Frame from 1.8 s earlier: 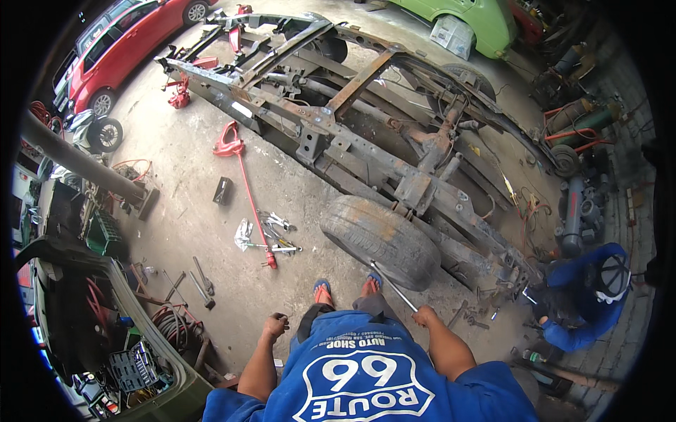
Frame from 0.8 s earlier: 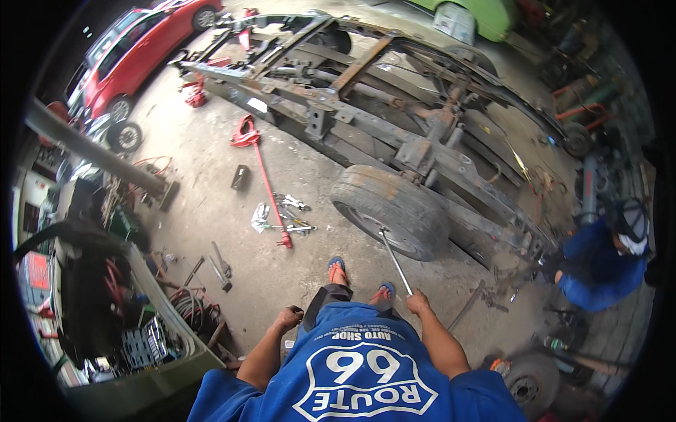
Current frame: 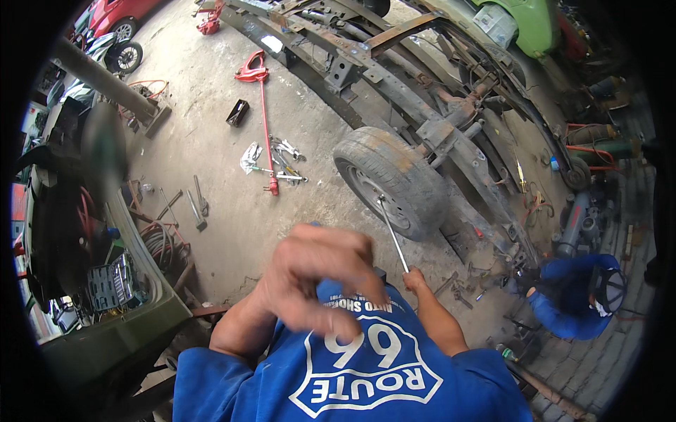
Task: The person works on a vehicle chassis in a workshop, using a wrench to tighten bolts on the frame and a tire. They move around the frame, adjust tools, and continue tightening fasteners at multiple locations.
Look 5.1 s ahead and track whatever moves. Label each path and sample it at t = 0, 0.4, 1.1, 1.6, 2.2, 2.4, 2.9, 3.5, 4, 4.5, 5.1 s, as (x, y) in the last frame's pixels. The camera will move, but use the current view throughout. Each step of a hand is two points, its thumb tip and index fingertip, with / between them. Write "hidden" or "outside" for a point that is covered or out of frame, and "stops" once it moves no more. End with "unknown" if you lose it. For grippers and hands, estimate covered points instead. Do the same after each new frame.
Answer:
left hand: (354, 320)/(368, 288) (331, 292)/(367, 252) (259, 294)/(258, 298) (297, 267)/(294, 267) (299, 284)/(293, 282) (293, 273)/(291, 272) (283, 279)/(280, 277) (287, 279)/(282, 276) (288, 280)/(286, 279) (286, 281)/(285, 281) (274, 293)/(272, 293)
right hand: (403, 272)/(405, 271) (404, 273)/(406, 274) (393, 276)/(397, 276) (408, 270)/(409, 266) (404, 270)/(407, 270) (400, 271)/(404, 273) (398, 278)/(399, 274) (399, 278)/(399, 275) (399, 277)/(401, 273) (400, 275)/(401, 273) (414, 258)/(415, 255)

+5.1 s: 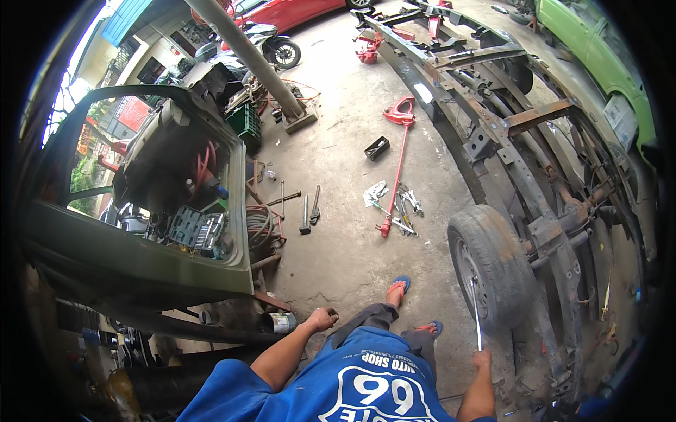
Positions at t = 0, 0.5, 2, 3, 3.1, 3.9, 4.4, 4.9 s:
long silver socket wrench: (477, 315) (475, 317) (462, 330) (444, 313) (447, 318) (461, 326) stops
left hand: (337, 317)/(335, 316) (329, 330)/(325, 327) (326, 356)/(323, 357) (298, 346)/(294, 346) (290, 350)/(288, 352) (290, 321)/(289, 324) (296, 310)/(295, 311) (291, 322)/(290, 322)
right hand: (475, 348)/(477, 346) (474, 345)/(480, 347) (445, 354)/(445, 356) (413, 327)/(411, 331) (422, 331)/(416, 338) (435, 355)/(432, 364) (441, 350)/(442, 357) (442, 355)/(443, 360)

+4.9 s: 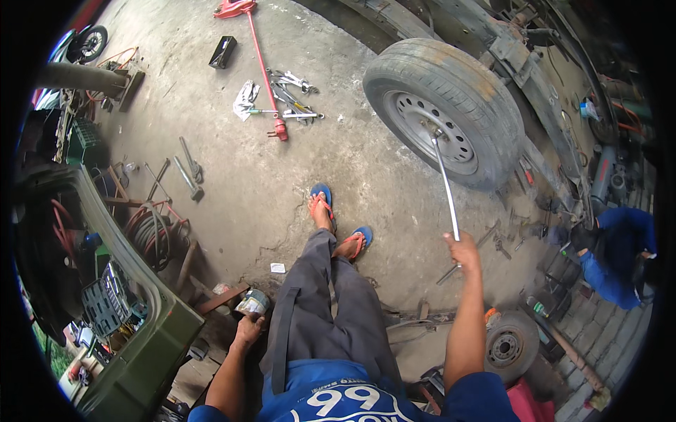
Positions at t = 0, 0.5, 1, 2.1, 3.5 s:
long silver socket wrench: (448, 192) (443, 197) (440, 197) (403, 307) hidden
left hand: (262, 318)/(260, 316) (271, 318)/(271, 317) (276, 294)/(273, 293) (262, 293)/(263, 292) (143, 162)/(150, 165)
right hand: (449, 241)/(451, 244) (437, 242)/(438, 249) (431, 246)/(433, 252) (406, 327)/(415, 337) (260, 130)/(262, 128)

